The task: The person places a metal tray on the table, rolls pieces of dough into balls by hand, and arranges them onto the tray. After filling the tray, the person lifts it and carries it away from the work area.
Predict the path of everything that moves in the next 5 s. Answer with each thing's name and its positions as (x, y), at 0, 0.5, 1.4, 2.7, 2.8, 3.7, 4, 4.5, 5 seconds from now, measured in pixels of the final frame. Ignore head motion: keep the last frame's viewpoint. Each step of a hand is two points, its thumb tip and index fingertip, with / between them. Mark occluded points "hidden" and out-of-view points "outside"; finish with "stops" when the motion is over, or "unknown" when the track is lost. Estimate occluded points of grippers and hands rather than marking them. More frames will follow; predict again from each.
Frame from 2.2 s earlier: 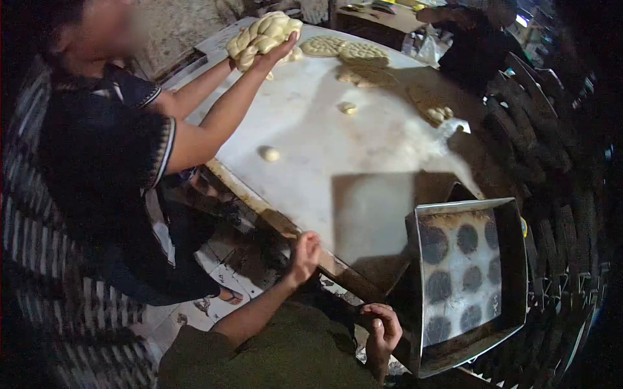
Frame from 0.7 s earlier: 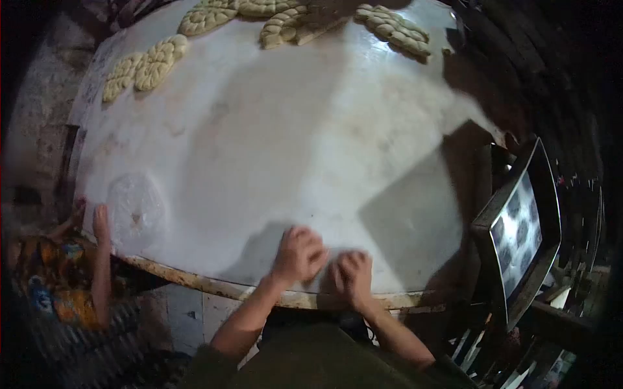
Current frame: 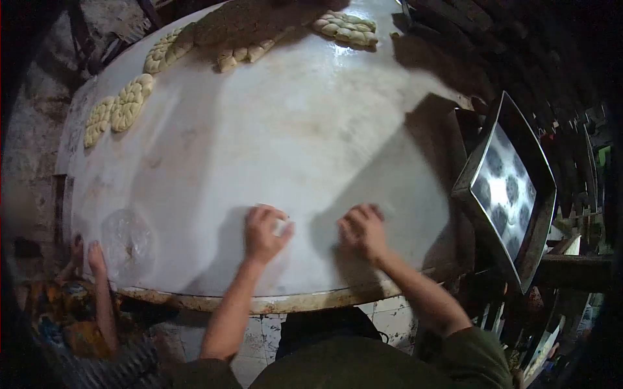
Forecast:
pale dough ball: (278, 227) (279, 264) (259, 238) (270, 272) (274, 283) (495, 198) (492, 198) (542, 215) (472, 312)
pale dough ball: hidden hidden (366, 228) (409, 285) (412, 289) hidden hidden (502, 224) (502, 224)
left hand: (283, 233)/(277, 229) (288, 256)/(283, 252) (273, 235)/(264, 228) (273, 272)/(271, 261) (278, 281)/(276, 266) (478, 201)/(491, 189) (483, 199)/(490, 191) (530, 224)/(537, 196) (465, 317)/(468, 275)
right hand: (349, 233)/(353, 224) (341, 267)/(340, 260) (354, 229)/(355, 222) (392, 275)/(399, 260) (407, 295)/(409, 276) (500, 235)/(498, 221) (501, 234)/(500, 222) (542, 227)/(547, 206) (473, 307)/(486, 300)

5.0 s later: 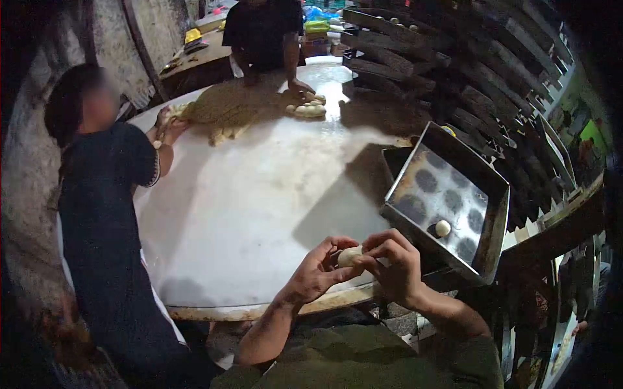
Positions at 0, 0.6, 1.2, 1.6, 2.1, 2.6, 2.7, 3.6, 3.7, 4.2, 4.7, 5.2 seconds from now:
pale dough ball: (350, 258) (348, 270) (432, 197) (421, 209) (415, 206) stops
pale dough ball: hidden hidden hidden hidden hidden hidden hidden hidden hidden (236, 292) (249, 279) (234, 264)
pale dough ball: hidden hidden hidden hidden hidden hidden hidden (315, 244) (319, 222) hidden hidden hidden
left hand: (353, 268)/(354, 241) (346, 279)/(352, 253) (436, 200)/(435, 189) (421, 212)/(429, 201) (410, 198)/(411, 172) (227, 151)/(218, 151) (219, 135)/(210, 141) (299, 240)/(298, 239) (309, 251)/(308, 251) (246, 289)/(240, 288) (256, 272)/(247, 270) (244, 257)/(238, 254)
right hand: (358, 260)/(365, 251) (369, 274)/(381, 264) (469, 264)/(478, 246) (506, 265)/(504, 247) (426, 244)/(429, 222) (270, 159)/(273, 156) (254, 136)/(259, 138) (299, 239)/(306, 232) (305, 214)/(314, 217) (332, 228)/(334, 232) (344, 258)/(345, 255) (335, 251)/(337, 247)

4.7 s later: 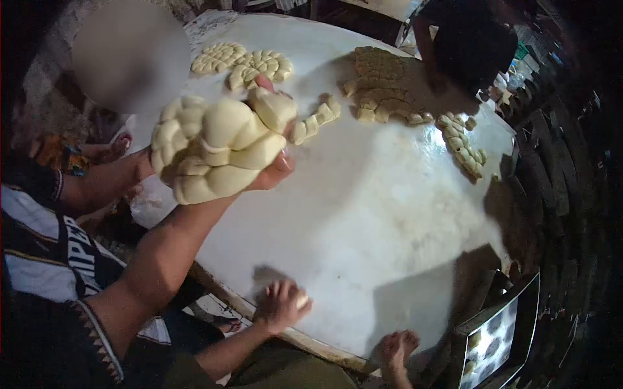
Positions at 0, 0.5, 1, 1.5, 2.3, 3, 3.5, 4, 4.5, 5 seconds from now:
pale dough ball: (301, 301) (298, 279) (294, 269) (321, 266) (327, 276) (304, 267) (347, 346) (501, 318) (500, 321) (497, 322)
pale dough ball: hidden hidden hidden hidden hidden hidden outside (499, 348) stops
left hand: (313, 299)/(306, 291) (313, 278)/(309, 272) (309, 270)/(304, 266) (330, 273)/(325, 264) (328, 279)/(325, 274) (313, 274)/(309, 270) (355, 347)/(364, 333) (498, 325)/(506, 314) (496, 323)/(504, 319) (497, 321)/(513, 301)
right hand: (391, 330)/(393, 326) (393, 326)/(397, 324) (389, 314)/(393, 309) (382, 299)/(384, 294) (371, 309)/(377, 306) (385, 318)/(387, 319) outside/(455, 388) (501, 349)/(509, 337) (489, 353)/(500, 345) (502, 337)/(517, 325)

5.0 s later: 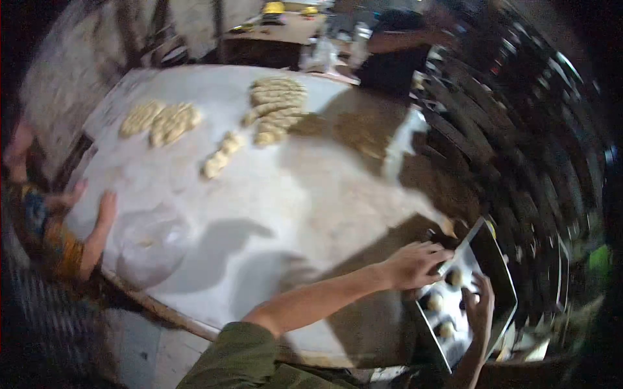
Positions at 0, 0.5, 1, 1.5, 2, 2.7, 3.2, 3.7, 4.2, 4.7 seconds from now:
pale dough ball: hidden hidden (251, 286) (222, 308) (224, 316) (257, 283) (246, 296) (235, 307) (221, 302) (222, 284)
left hand: (434, 273)/(444, 248) (223, 160)/(211, 150) (266, 297)/(265, 281) (234, 312)/(230, 302) (233, 311)/(230, 305) (261, 289)/(256, 283) (257, 304)/(255, 299) (246, 305)/(239, 299) (232, 298)/(225, 290) (240, 287)/(231, 280)
right hand: (458, 288)/(469, 270) (223, 198)/(225, 187) (252, 278)/(251, 271) (340, 316)/(345, 315) (324, 344)/(323, 336) (290, 307)/(292, 301) (287, 321)/(292, 315) (309, 335)/(305, 325) (326, 333)/(321, 321) (334, 318)/(333, 306)

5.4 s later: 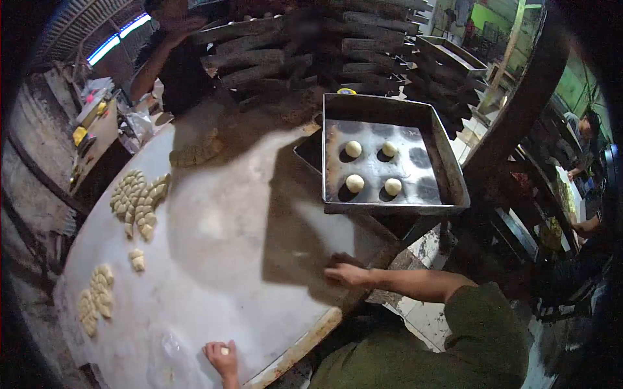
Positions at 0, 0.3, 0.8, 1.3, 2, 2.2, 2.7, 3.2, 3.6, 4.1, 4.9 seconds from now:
pale dough ball: (224, 351) (237, 360) (357, 250) (423, 155) (424, 156) (425, 157) (418, 154) stops
pale dough ball: hidden hidden hidden hidden hidden hidden hidden hidden hidden (244, 315) (221, 332)
left hand: (234, 342)/(228, 347) (242, 351)/(237, 352) (376, 242)/(365, 227) (427, 162)/(424, 148) (422, 164)/(430, 150) (421, 163)/(428, 150) (377, 133)/(374, 121) (189, 314)/(176, 312) (190, 308)/(175, 307) (211, 312)/(202, 307) (221, 328)/(219, 331)
right hand: (327, 280)/(321, 275) (345, 294)/(335, 283) (437, 191)/(429, 176) (438, 195)/(435, 174) (474, 221)/(463, 196) (473, 228)/(461, 201) (412, 253)/(399, 246) (212, 201)/(217, 198) (146, 223)/(156, 217) (236, 301)/(238, 289) (278, 281)/(280, 278)

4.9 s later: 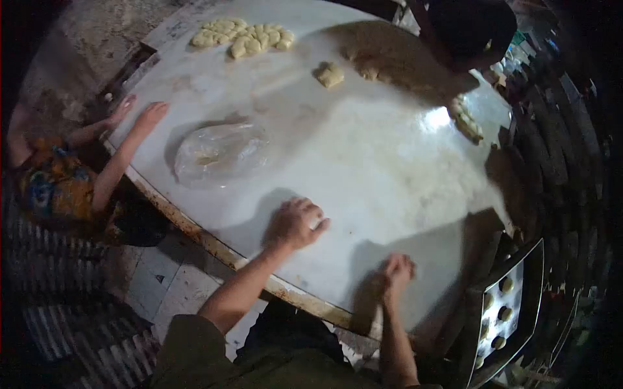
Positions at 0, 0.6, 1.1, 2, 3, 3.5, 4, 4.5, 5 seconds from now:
pale dough ball: (315, 223) (329, 228) (319, 238) (302, 253) (321, 238) (303, 254) (288, 252) (483, 296) (522, 273)
pale dough ball: hidden hidden hidden hidden (406, 279) (455, 296) (496, 307) (527, 314) (530, 303)
left hand: (322, 222)/(315, 219) (335, 231)/(328, 225) (321, 236)/(316, 232) (313, 253)/(309, 245) (331, 246)/(324, 239) (316, 254)/(310, 245) (291, 258)/(300, 247) (479, 309)/(491, 286) (519, 277)/(525, 268)
right hand: (387, 261)/(391, 261) (355, 257)/(360, 256) (346, 261)/(350, 258) (377, 297)/(378, 287) (400, 272)/(404, 270) (393, 292)/(399, 292) (385, 327)/(394, 317) (523, 317)/(528, 307) (535, 303)/(540, 300)

